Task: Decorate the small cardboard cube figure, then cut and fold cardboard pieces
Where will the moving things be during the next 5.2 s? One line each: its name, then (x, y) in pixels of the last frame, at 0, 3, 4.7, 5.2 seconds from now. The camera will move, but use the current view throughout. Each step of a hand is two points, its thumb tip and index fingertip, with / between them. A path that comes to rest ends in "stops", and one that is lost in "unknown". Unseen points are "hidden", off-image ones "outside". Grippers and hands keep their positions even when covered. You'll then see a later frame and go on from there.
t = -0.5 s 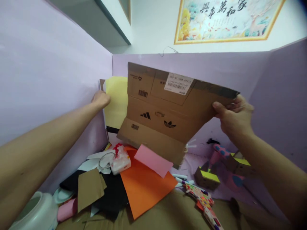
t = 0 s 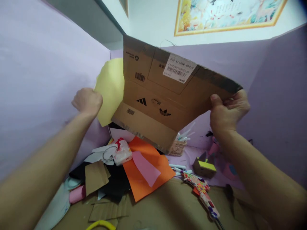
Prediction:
flattened brown Adidas cardboard box: hidden (149, 100) hidden (150, 213)
yellow paper sheet: (110, 91) (149, 188) (152, 204) hidden
thin tape roll: (110, 155) (103, 140) (86, 155) hidden
red and white plastic packet: (123, 152) (97, 152) (90, 159) (90, 159)
left hand: (97, 95)/(95, 96) (117, 126)/(115, 123) (127, 188)/(123, 179) unknown

